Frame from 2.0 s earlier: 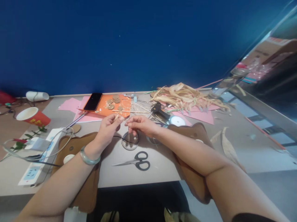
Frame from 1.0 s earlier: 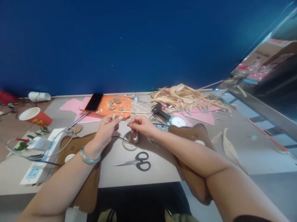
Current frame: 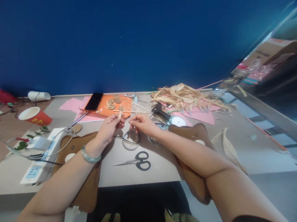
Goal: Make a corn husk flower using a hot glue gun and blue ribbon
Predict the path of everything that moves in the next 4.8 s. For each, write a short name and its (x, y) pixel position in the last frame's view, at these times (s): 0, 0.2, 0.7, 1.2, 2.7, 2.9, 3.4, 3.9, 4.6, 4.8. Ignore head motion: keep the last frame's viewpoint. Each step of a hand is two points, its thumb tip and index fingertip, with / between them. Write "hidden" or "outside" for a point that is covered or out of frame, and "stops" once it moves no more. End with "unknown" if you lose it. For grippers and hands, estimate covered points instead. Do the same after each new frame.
small pale corn husk petal: (120, 115) (118, 114) (118, 112) (129, 109) (135, 117) (133, 115) (133, 117) (135, 117) (139, 119) (139, 120)
black hot glue gun: (159, 111) (159, 111) (159, 111) (158, 109) (148, 100) stops
left hand: (123, 118)/(123, 119) (122, 115)/(120, 115) (122, 115)/(118, 115) (132, 112)/(128, 113) (135, 120)/(132, 113) (132, 115)/(131, 116) (131, 114)/(131, 118) (135, 119)/(133, 113) (140, 125)/(137, 124) (139, 126)/(137, 126)
right hand: (129, 122)/(130, 123) (130, 123)/(131, 125) (132, 121)/(132, 120) (162, 114)/(163, 110) (137, 115)/(141, 109) (137, 116)/(141, 110) (137, 117)/(141, 110) (138, 115)/(142, 110) (141, 114)/(142, 110) (140, 115)/(142, 110)

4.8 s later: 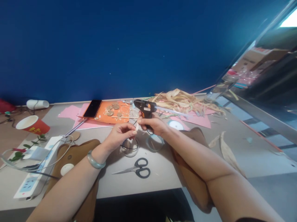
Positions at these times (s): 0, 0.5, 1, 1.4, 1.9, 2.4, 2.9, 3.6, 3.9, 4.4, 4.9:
small pale corn husk petal: (137, 126) (136, 125) (136, 123) (136, 122) (123, 112) stops
black hot glue gun: (145, 107) (145, 107) (148, 106) (148, 105) (149, 108) (137, 120) (136, 121) stops
left hand: (137, 132)/(135, 132) (137, 129)/(135, 130) (136, 127)/(133, 130) (135, 127)/(134, 129) (124, 117)/(123, 120) (121, 116)/(121, 118) stops
right hand: (138, 121)/(139, 116) (136, 123)/(139, 116) (138, 116)/(141, 112) (138, 116)/(141, 113) (139, 115)/(141, 117) (134, 126)/(139, 128) (133, 126)/(136, 127) (133, 126)/(138, 128) stops

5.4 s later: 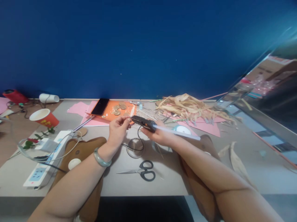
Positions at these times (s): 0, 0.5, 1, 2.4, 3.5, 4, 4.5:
small pale corn husk petal: (132, 112) (133, 112) (132, 111) (133, 111) (126, 108) (130, 110) (133, 111)
black hot glue gun: (144, 123) (145, 121) (145, 121) (146, 121) (152, 113) (148, 119) (147, 121)
left hand: (131, 118)/(131, 118) (131, 118)/(131, 119) (131, 117)/(129, 118) (131, 118)/(130, 118) (127, 114)/(125, 116) (129, 117)/(128, 118) (131, 118)/(130, 118)
right hand: (142, 129)/(145, 129) (142, 127)/(145, 128) (142, 127)/(145, 129) (142, 127)/(145, 131) (154, 119)/(154, 115) (145, 124)/(149, 125) (144, 126)/(147, 127)

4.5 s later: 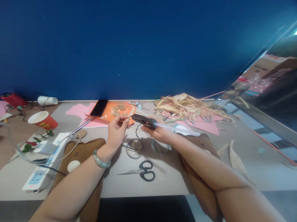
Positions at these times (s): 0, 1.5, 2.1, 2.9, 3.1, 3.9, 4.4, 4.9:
small pale corn husk petal: (131, 112) (131, 111) (123, 108) (125, 110) (126, 110) stops
black hot glue gun: (145, 121) (144, 121) (152, 115) (156, 121) stops
left hand: (129, 118)/(128, 119) (129, 118)/(128, 119) (124, 114)/(122, 115) (126, 116)/(124, 117) (127, 116)/(125, 117) stops
right hand: (142, 126)/(146, 127) (142, 126)/(145, 127) (158, 118)/(156, 114) (136, 133)/(137, 134) (136, 133)/(137, 134) (137, 130)/(137, 132) (136, 134)/(137, 134) (137, 132)/(136, 134)

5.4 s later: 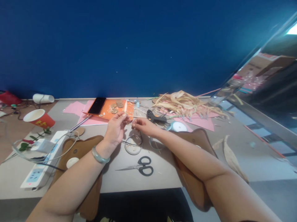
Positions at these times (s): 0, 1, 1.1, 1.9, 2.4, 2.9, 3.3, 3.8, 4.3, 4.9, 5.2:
small pale corn husk petal: (126, 107) (125, 107) (125, 106) (127, 108) (128, 109) (128, 109) (122, 105) (126, 108) (127, 108) (130, 110) (133, 111)
left hand: (127, 114)/(125, 116) (127, 114)/(124, 116) (126, 114)/(123, 116) (128, 115)/(126, 117) (128, 116)/(126, 118) (129, 116)/(127, 119) (124, 113)/(122, 115) (127, 115)/(125, 117) (128, 115)/(126, 118) (131, 116)/(128, 116) (133, 118)/(131, 119)
right hand: (131, 125)/(133, 127) (129, 128)/(130, 130) (129, 129)/(130, 130) (130, 124)/(132, 127) (129, 128)/(130, 131) (130, 130)/(131, 134) (130, 125)/(131, 126) (130, 125)/(132, 127) (131, 126)/(133, 128) (134, 121)/(135, 123) (132, 123)/(132, 125)

